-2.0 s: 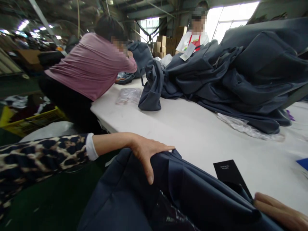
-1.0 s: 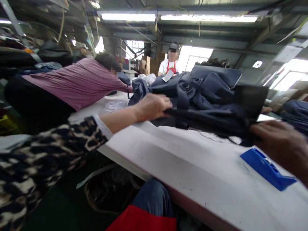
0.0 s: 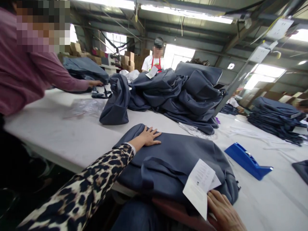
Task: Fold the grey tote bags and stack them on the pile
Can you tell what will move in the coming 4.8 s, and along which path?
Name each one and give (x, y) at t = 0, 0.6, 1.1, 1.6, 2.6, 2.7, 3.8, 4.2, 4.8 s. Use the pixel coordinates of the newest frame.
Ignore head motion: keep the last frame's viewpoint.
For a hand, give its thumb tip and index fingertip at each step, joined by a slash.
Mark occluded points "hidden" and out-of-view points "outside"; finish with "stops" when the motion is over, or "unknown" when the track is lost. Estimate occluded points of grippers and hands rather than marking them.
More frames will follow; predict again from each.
grey tote bag with black and white hang tags: (176, 164) (172, 166) (169, 165) (168, 165) (167, 161) stops
right hand: (212, 208)/(200, 197) (196, 150)/(195, 142) (193, 154)/(192, 146) (192, 155)/(191, 147) (210, 172)/(207, 156) (213, 168)/(208, 155) (226, 177)/(224, 182) (238, 191)/(240, 200) (233, 179)/(231, 180)

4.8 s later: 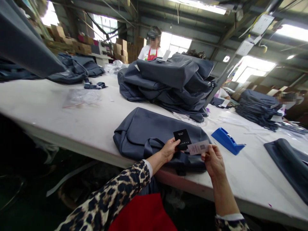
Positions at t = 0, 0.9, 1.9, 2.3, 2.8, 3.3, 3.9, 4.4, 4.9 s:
grey tote bag with black and white hang tags: (160, 136) (160, 136) (167, 138) (167, 139) (167, 140) (169, 138) (167, 138) (170, 140) (170, 142)
left hand: (183, 139)/(183, 139) (189, 145)/(188, 145) (171, 148)/(171, 137) (174, 129)/(174, 127) (172, 135)/(172, 133) (170, 143)/(174, 136) (153, 158)/(161, 151) (144, 158)/(151, 155) (145, 152)/(147, 153)
right hand: (209, 145)/(209, 147) (188, 141)/(190, 143) (184, 145)/(184, 145) (184, 146)/(182, 143) (185, 143)/(183, 139) (173, 151)/(171, 143) (179, 163)/(176, 157) (178, 158)/(176, 157) (172, 162)/(169, 162)

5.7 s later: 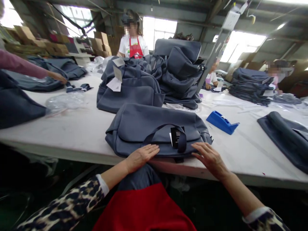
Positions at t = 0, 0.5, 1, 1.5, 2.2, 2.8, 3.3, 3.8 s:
grey tote bag with black and white hang tags: (158, 130) (157, 131) (157, 133) (160, 130) (167, 135) (172, 133) (171, 131) (174, 134)
left hand: (151, 155)/(160, 151) (151, 154)/(160, 150) (151, 153)/(161, 149) (156, 156)/(163, 149) (176, 160)/(173, 155) (152, 133)/(156, 123) (130, 154)/(115, 135) (129, 147)/(125, 144)
right hand: (192, 154)/(188, 147) (194, 152)/(191, 148) (194, 148)/(194, 150) (194, 154)/(192, 151) (176, 157)/(169, 156) (176, 139)/(178, 137) (186, 134)/(186, 131) (182, 141)/(185, 137)

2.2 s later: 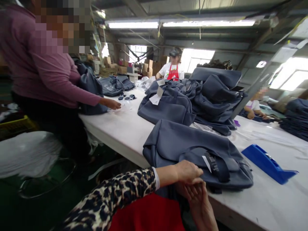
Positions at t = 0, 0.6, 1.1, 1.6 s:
grey tote bag with black and white hang tags: (195, 154) (203, 153) (202, 152) (204, 156)
left hand: (201, 184)/(198, 177) (186, 148)/(191, 140) (163, 160)/(152, 140) (161, 154)/(156, 150)
right hand: (203, 181)/(193, 177) (204, 162)/(206, 161) (216, 160)/(217, 157) (211, 166)/(214, 163)

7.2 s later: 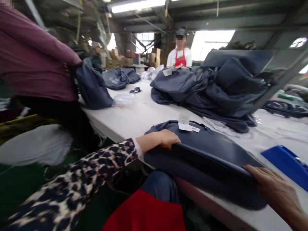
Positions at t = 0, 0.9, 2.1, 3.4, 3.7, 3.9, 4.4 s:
grey tote bag with grey and white hang tags: (205, 160) (189, 153) (186, 153) (194, 150) (185, 144) (183, 142) (184, 140)
right hand: (253, 175)/(246, 171) (267, 193)/(260, 179) (221, 195)/(214, 184) (160, 146)/(159, 136) (162, 151)/(162, 142) (167, 134)/(173, 141) (188, 121)/(187, 134)

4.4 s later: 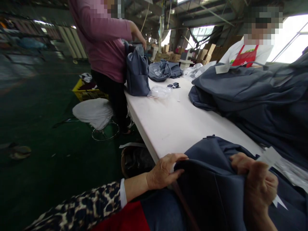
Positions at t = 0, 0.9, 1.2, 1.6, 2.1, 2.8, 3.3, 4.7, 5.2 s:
grey tote bag with grey and white hang tags: (236, 189) (244, 194) (242, 190) (238, 186) (233, 181) (235, 181) (231, 180) (233, 205) (239, 213)
left hand: (184, 173)/(189, 158) (188, 175)/(190, 156) (186, 178)/(188, 166) (189, 186)/(188, 160) (200, 199)/(196, 157) (212, 215)/(212, 184) (202, 159)/(197, 158) (188, 176)/(193, 167) (195, 184)/(185, 176)
right hand: (263, 161)/(245, 180) (211, 162)/(216, 169) (210, 154)/(209, 154) (200, 142)/(195, 139) (207, 134)/(212, 144) (192, 157)/(201, 135) (216, 172)/(212, 152) (218, 207)/(214, 186) (220, 212)/(220, 191)

